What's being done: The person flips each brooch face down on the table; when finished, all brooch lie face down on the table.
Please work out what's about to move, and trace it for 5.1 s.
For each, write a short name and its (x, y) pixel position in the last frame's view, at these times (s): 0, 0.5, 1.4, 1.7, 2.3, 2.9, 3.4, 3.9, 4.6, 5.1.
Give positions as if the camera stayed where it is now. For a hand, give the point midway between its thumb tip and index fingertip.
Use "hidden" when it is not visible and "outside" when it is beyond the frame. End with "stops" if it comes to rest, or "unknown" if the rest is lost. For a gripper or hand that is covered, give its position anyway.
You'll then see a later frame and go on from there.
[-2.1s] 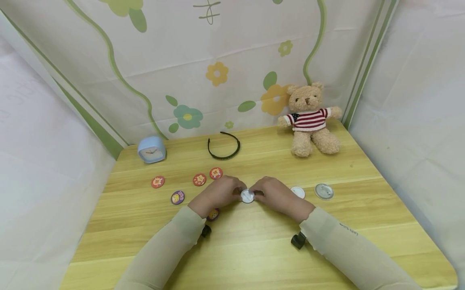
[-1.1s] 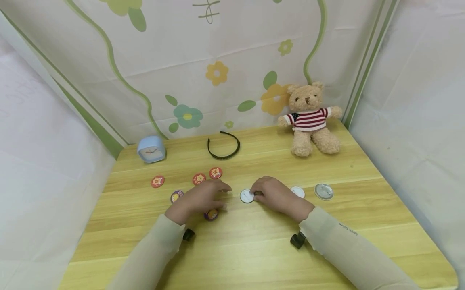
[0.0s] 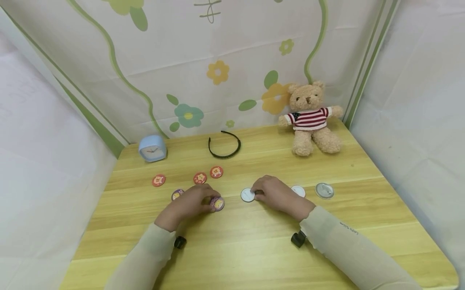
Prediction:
purple cartoon brooch: (217, 204) (223, 197) (226, 195) (226, 195) (225, 196) (225, 196) (224, 192) (224, 193) stops
left hand: (217, 205) (222, 198) (224, 196) (224, 196) (224, 196) (224, 197) (220, 195) (220, 192) (223, 195) (223, 196)
right hand: (252, 196) (252, 196) (250, 194) (241, 197) (228, 200) stops

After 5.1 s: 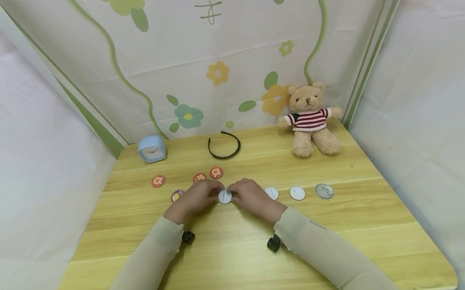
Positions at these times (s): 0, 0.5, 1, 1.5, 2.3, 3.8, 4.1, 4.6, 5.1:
red cartoon brooch: (216, 173) (216, 173) (216, 173) (216, 173) (217, 178) (207, 197) stops
left hand: (223, 197) (223, 198) (219, 193) (215, 176) (216, 179) (206, 200) stops
right hand: (228, 198) (229, 198) (229, 198) (229, 198) (229, 198) (227, 196) (218, 197) (210, 199) (207, 201)

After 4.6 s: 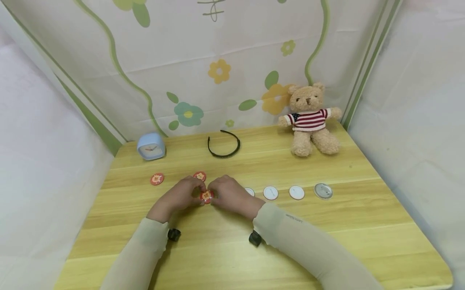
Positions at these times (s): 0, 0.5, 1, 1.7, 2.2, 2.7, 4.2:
left hand: (203, 199) (204, 200) (203, 194) (203, 191) (204, 197) (204, 199) (197, 177)

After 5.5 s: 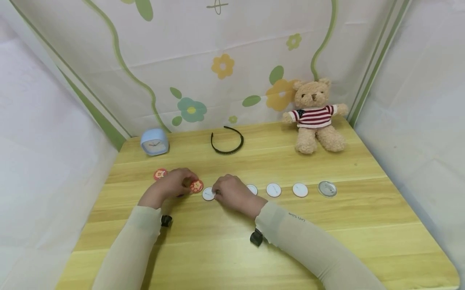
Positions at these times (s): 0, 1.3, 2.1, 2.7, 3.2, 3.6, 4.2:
right hand: (213, 195) (205, 195) (196, 198) (194, 194) (197, 188) stops

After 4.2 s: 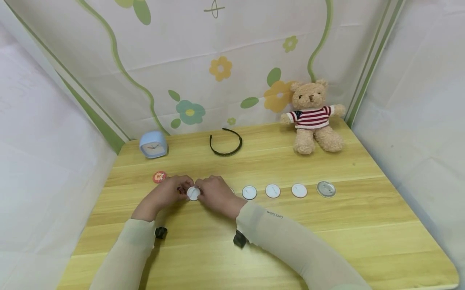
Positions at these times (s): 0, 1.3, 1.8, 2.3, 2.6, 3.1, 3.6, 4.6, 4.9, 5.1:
left hand: (190, 194) (191, 197) (178, 193) (175, 195) stops
right hand: (196, 193) (195, 198) (196, 198) (196, 198) (197, 198) (188, 195) (183, 194) (176, 195) stops

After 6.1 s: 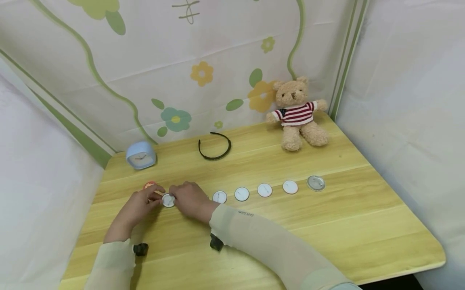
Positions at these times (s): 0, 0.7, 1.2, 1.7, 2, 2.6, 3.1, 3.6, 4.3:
red cartoon brooch: (149, 185) (149, 185) (149, 185) (149, 185) (149, 185) (150, 188) (149, 191) (148, 202) (150, 207)
left hand: (162, 199) (164, 206) (165, 206) (165, 208) (162, 202) (150, 187) (149, 192) (147, 204) (150, 209)

